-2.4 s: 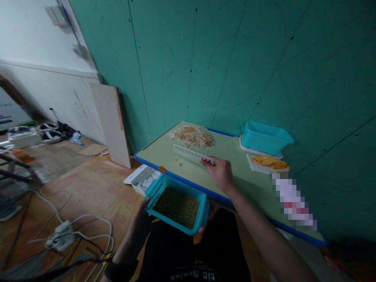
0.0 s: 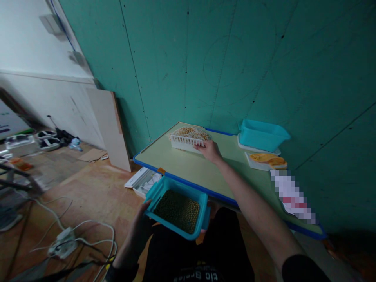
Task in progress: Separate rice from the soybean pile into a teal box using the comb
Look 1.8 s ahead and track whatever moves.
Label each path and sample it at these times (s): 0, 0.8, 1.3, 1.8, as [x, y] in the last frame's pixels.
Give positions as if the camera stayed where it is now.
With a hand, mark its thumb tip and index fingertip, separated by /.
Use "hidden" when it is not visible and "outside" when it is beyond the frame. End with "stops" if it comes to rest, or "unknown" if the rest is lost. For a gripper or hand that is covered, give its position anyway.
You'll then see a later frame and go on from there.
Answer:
white slotted plastic comb: [188, 144] [179, 151] [178, 153] [176, 163]
teal box of green beans: [177, 207] [166, 203] [165, 202] [166, 199]
left hand: [151, 202]/[157, 199] [140, 198]/[147, 196] [137, 195]/[146, 194] [137, 189]/[149, 191]
right hand: [193, 146]/[197, 149] [187, 153]/[190, 154] [186, 158]/[187, 159] [185, 168]/[183, 167]

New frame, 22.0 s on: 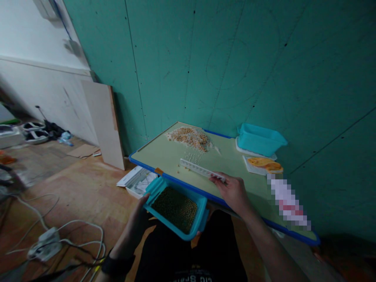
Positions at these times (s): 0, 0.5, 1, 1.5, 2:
white slotted plastic comb: [203, 172] [198, 183] [191, 165] [209, 167] [203, 176]
right hand: [212, 178]/[207, 175] [210, 188]/[203, 184] [200, 172]/[196, 170] [216, 175]/[214, 173] [212, 182]/[208, 179]

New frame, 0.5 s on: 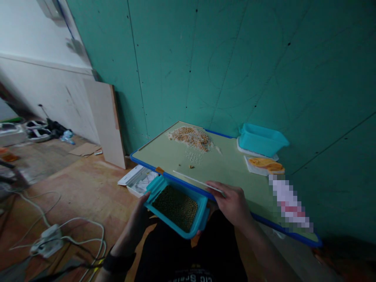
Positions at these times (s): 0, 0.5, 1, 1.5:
white slotted plastic comb: [199, 183] [191, 165] [210, 167] [204, 176]
right hand: [210, 188]/[204, 184] [200, 172]/[197, 170] [217, 175]/[214, 173] [213, 182]/[208, 179]

